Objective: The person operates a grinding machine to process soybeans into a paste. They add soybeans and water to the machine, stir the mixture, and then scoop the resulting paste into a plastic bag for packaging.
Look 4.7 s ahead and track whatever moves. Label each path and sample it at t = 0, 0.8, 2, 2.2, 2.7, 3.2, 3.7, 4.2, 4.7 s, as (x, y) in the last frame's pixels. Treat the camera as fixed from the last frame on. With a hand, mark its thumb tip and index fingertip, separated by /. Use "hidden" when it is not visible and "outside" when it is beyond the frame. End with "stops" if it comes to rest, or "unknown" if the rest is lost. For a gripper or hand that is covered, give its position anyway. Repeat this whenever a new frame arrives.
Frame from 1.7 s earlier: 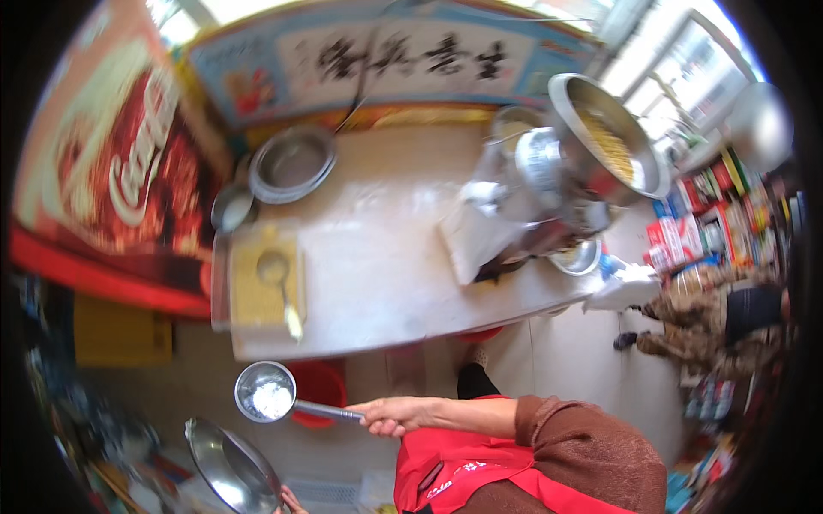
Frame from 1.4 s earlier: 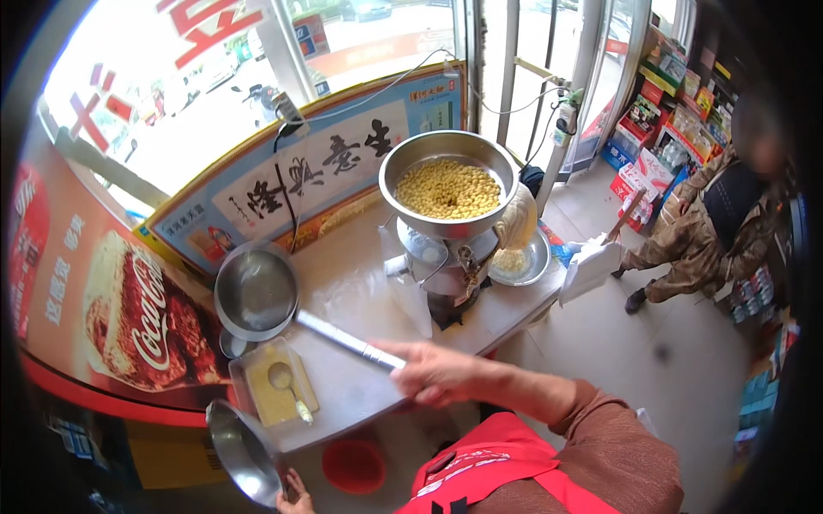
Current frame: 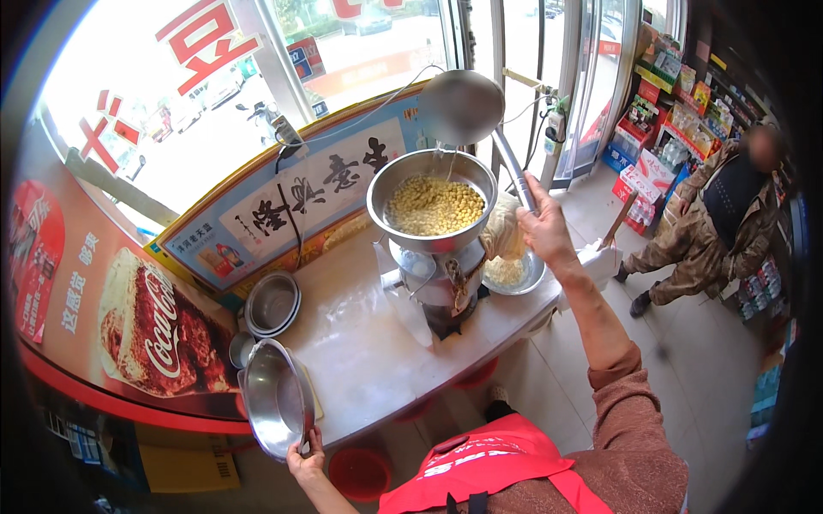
long-handled steel ladle: (491, 131) (520, 131) (551, 287) (541, 294) (546, 317) (481, 364) (387, 461) (367, 463) (367, 482)
empty steel basin: (276, 398) (290, 385) (297, 376) (303, 353) (298, 377) (294, 400) outside outside outside
left hand: (294, 438)/(301, 427) (301, 427)/(308, 416) (304, 421)/(316, 410) (305, 405)/(318, 398) (343, 366)/(352, 365) (313, 438)/(321, 432) outside outside outside
right hand: (518, 210)/(524, 177) (563, 248)/(572, 203) (555, 354)/(568, 332) (541, 357)/(552, 337) (546, 368)/(553, 354) (516, 397)/(511, 382) (428, 454)/(417, 448) (389, 461)/(382, 458) (390, 480)/(391, 479)

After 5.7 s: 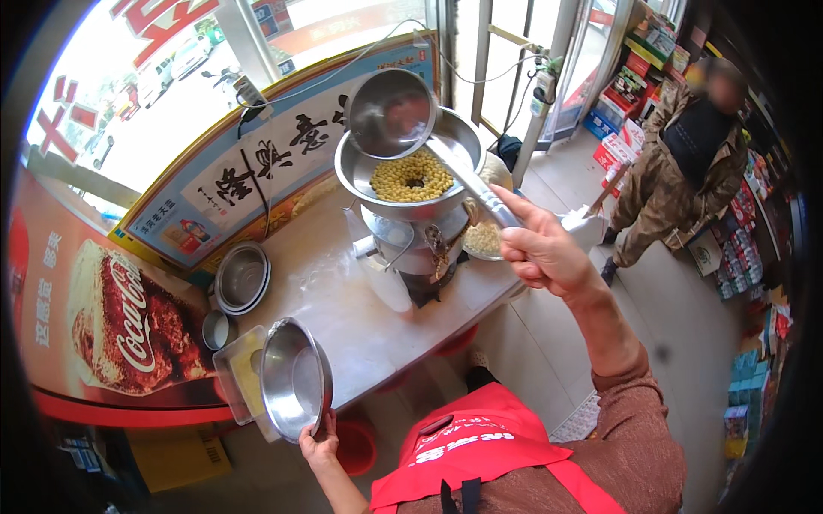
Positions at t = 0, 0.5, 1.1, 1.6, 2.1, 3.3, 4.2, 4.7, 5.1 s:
long-handled steel ladle: (426, 141) (454, 127) (494, 107) (515, 133) (564, 197) (537, 248) (336, 444) (348, 446) (330, 452)
empty steel basin: (294, 379) (284, 375) (283, 375) (288, 364) (294, 366) (292, 386) outside outside (325, 505)
left hand: (309, 424)/(315, 410) (301, 418)/(307, 406) (297, 417)/(305, 406) (300, 412)/(305, 400) (304, 412)/(311, 400) (306, 429)/(311, 416) outside outside outside
right hand: (504, 234)/(490, 191) (513, 217)/(509, 180) (552, 203)/(549, 161) (600, 228)/(578, 198) (589, 267)/(589, 244) (545, 300)/(551, 279) (377, 436)/(360, 431) (378, 444)/(374, 443) (395, 451)/(384, 449)

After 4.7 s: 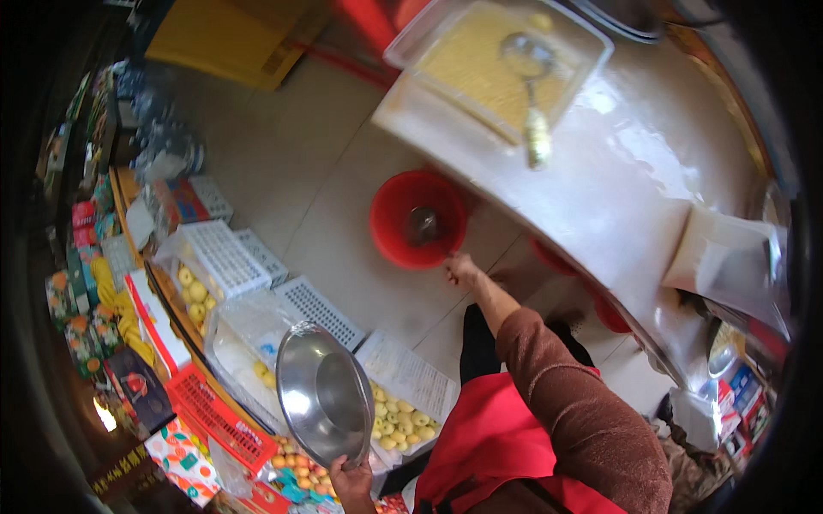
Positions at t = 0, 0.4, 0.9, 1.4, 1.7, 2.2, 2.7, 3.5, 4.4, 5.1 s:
long-handled steel ladle: (432, 238) (493, 303) (720, 415) (740, 403) (756, 421) (694, 339) (681, 203) stops
empty steel basin: (323, 396) (337, 300) (731, 277) (748, 282) (748, 285) (702, 260) (720, 305) (693, 362) (742, 428) (758, 409)
left hand: (343, 457)/(340, 441) (324, 383)/(332, 359) (517, 294)/(520, 251) (572, 301)/(566, 254) (573, 306)/(569, 258) (505, 322)/(500, 273) (527, 327)/(516, 286) (575, 355)/(570, 329) (681, 365)/(677, 353) (718, 321)/(716, 314)
right hand: (444, 263)/(440, 256) (495, 352)/(480, 322) (639, 442)/(650, 417) (695, 402)/(707, 403) (696, 427)/(715, 429) (635, 381)/(635, 352) (714, 349)/(715, 345) (759, 365)/(758, 359) (743, 378)/(746, 364) (692, 337)/(686, 329)

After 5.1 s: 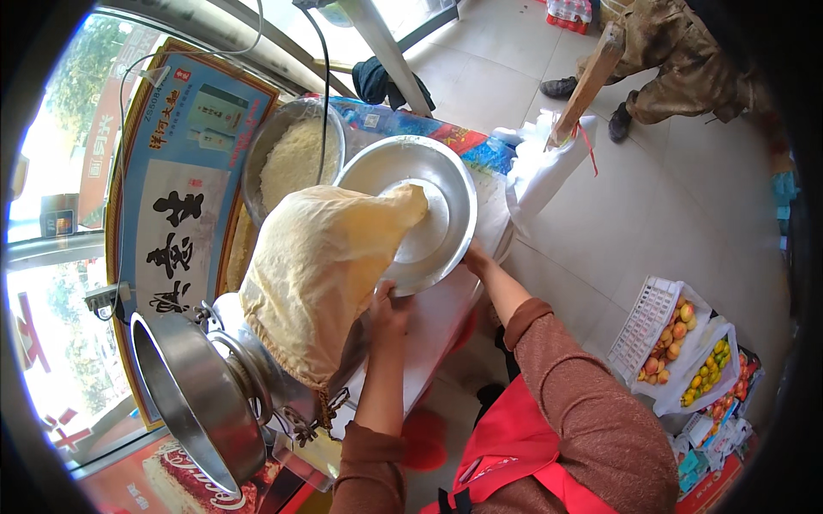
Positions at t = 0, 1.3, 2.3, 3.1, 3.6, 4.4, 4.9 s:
empty steel basin: (405, 215) (416, 235) stops
steel basin for ground soybean paste: hidden (533, 243) (126, 270) (107, 296) (116, 356) (141, 373) (142, 390)
left hand: (390, 279)/(389, 270) (422, 405)/(420, 413) (101, 375)/(125, 317) (118, 397)/(135, 328) (133, 426)/(131, 348) (156, 443)/(142, 376) (168, 473)/(140, 400)
right hand: (446, 236)/(443, 241) (619, 322)/(619, 322) (172, 238)/(193, 195) (119, 287)/(111, 254) (134, 380)/(66, 381) (161, 386)/(88, 398) (144, 399)/(79, 402)

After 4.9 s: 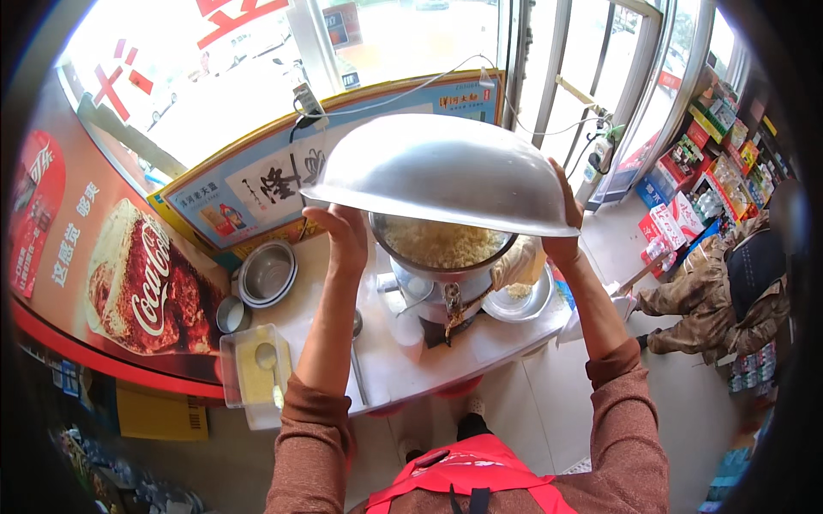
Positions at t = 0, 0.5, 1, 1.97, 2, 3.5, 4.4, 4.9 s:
long-handled steel ladle: (355, 343) (355, 343) (355, 343) (352, 466) (352, 473) (269, 475) (366, 202) (364, 177)
steel basin for ground soybean paste: (437, 177) (495, 108) (494, 114) (362, 345) (364, 346) (340, 359) stops
slotted spoon with pale yellow handle: (273, 371) (273, 371) (273, 371) (273, 371) (273, 371) (268, 345) (531, 178) (513, 206)
left hand: (300, 217)/(346, 171) (291, 201)/(326, 169) (346, 350)/(334, 345) (382, 494)/(381, 493) (381, 502)/(380, 503) (297, 512)/(295, 507) (336, 295)/(333, 257) (327, 286)/(314, 245)
right hand: (535, 194)/(549, 159) (555, 180)/(562, 167) (528, 185)/(526, 179) (386, 364)/(387, 365) (388, 368)/(389, 369) (285, 368)/(283, 357) (557, 263)/(561, 225) (541, 257)/(538, 222)

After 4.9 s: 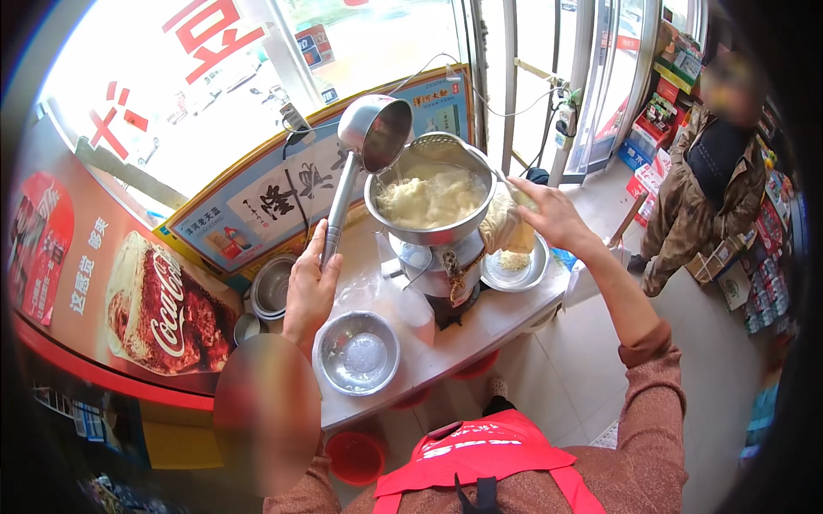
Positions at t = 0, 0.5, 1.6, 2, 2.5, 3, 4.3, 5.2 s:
long-handled steel ladle: (356, 159) (360, 159) (377, 153) (374, 153) (374, 160) (357, 153) (277, 293) (338, 482)
slotted spoon with pale yellow handle: (486, 170) (468, 196) (465, 196) (507, 207) (476, 197) (444, 176) (475, 197) (494, 144)
left hand: (337, 260)/(321, 229) (340, 258)/(324, 226) (359, 249)/(344, 216) (355, 250)/(340, 218) (349, 260)/(334, 226) (340, 258)/(323, 226) (281, 378)/(276, 356) (355, 491)/(352, 494)
right hand: (519, 208)/(511, 180) (527, 209)/(500, 201) (517, 234)/(495, 209) (571, 232)/(550, 211) (532, 232)/(511, 207) (476, 206)/(459, 181) (540, 223)/(515, 200) (555, 219)/(561, 185)

